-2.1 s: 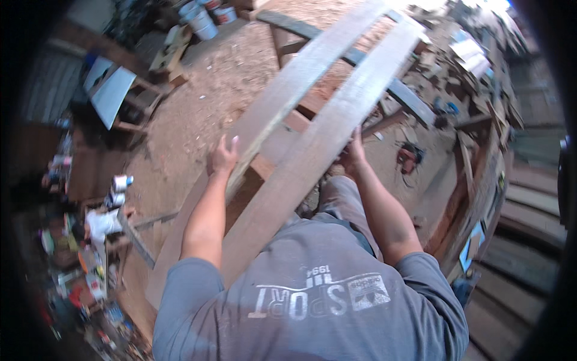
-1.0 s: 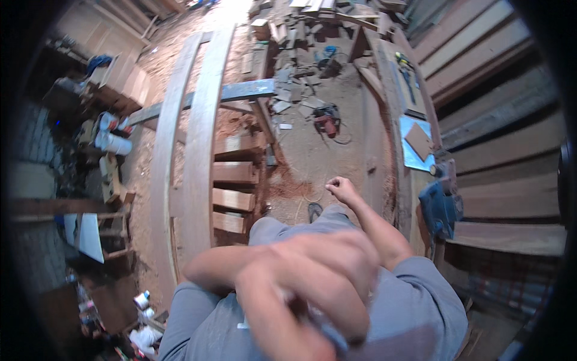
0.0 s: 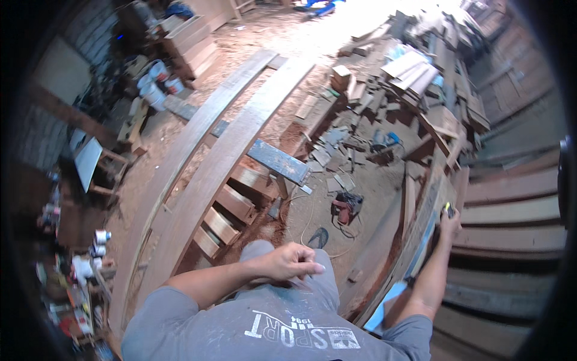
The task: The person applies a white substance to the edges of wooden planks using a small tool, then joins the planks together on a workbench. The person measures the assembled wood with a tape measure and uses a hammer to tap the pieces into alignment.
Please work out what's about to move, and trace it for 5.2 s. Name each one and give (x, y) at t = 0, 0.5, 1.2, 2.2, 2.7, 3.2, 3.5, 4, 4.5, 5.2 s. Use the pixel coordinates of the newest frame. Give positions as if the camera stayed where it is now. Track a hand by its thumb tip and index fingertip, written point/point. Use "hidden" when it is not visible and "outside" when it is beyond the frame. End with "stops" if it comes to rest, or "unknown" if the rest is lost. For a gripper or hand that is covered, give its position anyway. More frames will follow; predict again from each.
yellow and black tape measure: (449, 210) (463, 181) (334, 155) (323, 75) (322, 75) (282, 99) (214, 183) (183, 284) (204, 300) (152, 347)
left hand: (321, 272)/(302, 274) (340, 215)/(319, 221) (279, 154)/(276, 152) (250, 165)/(230, 144) (249, 167)/(229, 145) (252, 160)/(233, 145) (216, 184)/(210, 181) (179, 277)/(161, 272) (181, 279)/(162, 271) (169, 315)/(174, 307)
right hand: (445, 211)/(453, 210) (456, 183)/(465, 177) (347, 177)/(341, 160) (332, 91)/(335, 84) (332, 93)/(335, 85) (299, 114)/(302, 112) (246, 194)/(253, 189) (205, 263)/(220, 255) (229, 280)/(240, 266) (179, 323)/(177, 314)

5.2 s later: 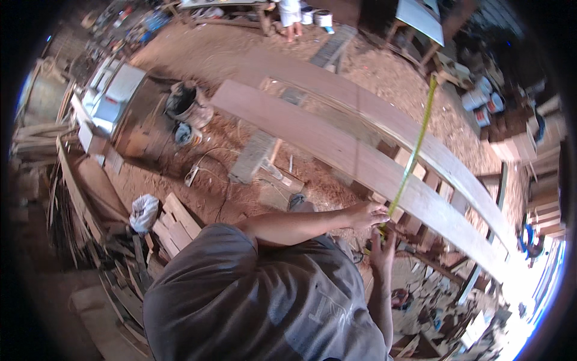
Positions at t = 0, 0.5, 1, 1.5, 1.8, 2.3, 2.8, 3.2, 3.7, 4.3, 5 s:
yellow and black tape measure: (381, 232) (249, 177) (195, 167) (191, 162) (193, 164) (192, 162) (244, 165) hidden hidden hidden (348, 152)
left hand: (387, 218)/(385, 214) (256, 143)/(262, 152) (210, 138)/(207, 157) (208, 136)/(203, 157) (209, 138)/(207, 157) (210, 137)/(204, 158) (258, 135)/(258, 146) (353, 149)/(347, 126) (364, 151)/(365, 131) (388, 234)/(390, 222) (358, 239)/(355, 217)
right hand: (376, 231)/(385, 225) (319, 163)/(328, 147) (343, 153)/(353, 136) (343, 153)/(354, 137) (343, 152)/(354, 136) (343, 154)/(354, 136) (335, 161)/(350, 146) (357, 252)/(364, 252) (387, 343)/(382, 341) (340, 313)/(339, 311) (240, 341)/(237, 339)

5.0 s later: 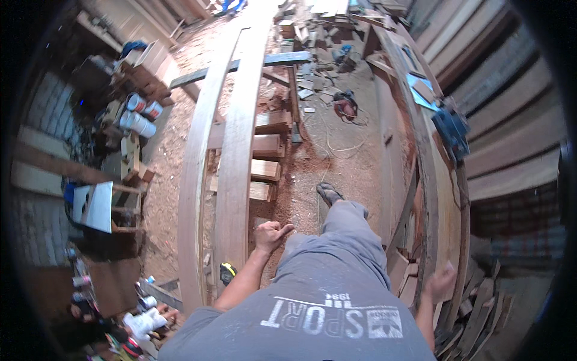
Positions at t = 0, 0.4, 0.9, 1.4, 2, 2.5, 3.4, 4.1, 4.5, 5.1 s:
wooden-handled hammer: hidden hidden hidden (283, 89) (167, 279) (165, 300) (170, 300) (174, 300) (166, 302) (172, 306)
joined wooden plank frame: (216, 137) (216, 137) (216, 137) (216, 137) (216, 137) (222, 260) stops
left hand: (294, 226)/(278, 234) (315, 217)/(300, 222) (268, 220)/(262, 223) (201, 293)/(204, 301) (241, 340)/(262, 352) (235, 341)/(258, 350) stops
right hand: (446, 265)/(447, 266) (449, 287)/(447, 292) (453, 222)/(453, 225) (258, 58)/(267, 61) (167, 292)/(170, 286) (169, 317)/(169, 311) (173, 316)/(174, 310) (176, 315)/(174, 310) (170, 318)/(168, 311) (179, 321)/(176, 316)

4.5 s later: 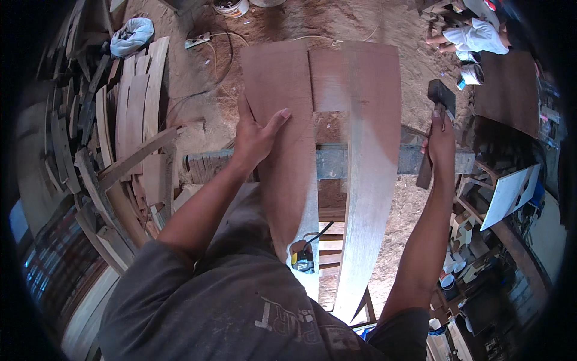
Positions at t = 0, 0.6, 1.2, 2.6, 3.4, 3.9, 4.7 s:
wooden-handled hammer: (436, 122) (426, 117) (406, 139) (265, 284) (254, 242) (299, 201) (311, 185)
joined wooden plank frame: (332, 208) (335, 206) (326, 211) (337, 235) (337, 235) (331, 221) (318, 216)
left hand: (288, 111)/(249, 86) (288, 114)/(248, 90) (283, 117)/(245, 93) (293, 90)/(253, 67) (272, 39)/(259, 20) (363, 69)/(357, 61) (356, 76)/(349, 74)
right hand: (433, 114)/(435, 114) (415, 107)/(422, 104) (401, 134)/(400, 134) (263, 284)/(266, 275) (251, 243)/(271, 230) (314, 200)/(314, 188) (334, 171)/(334, 168)

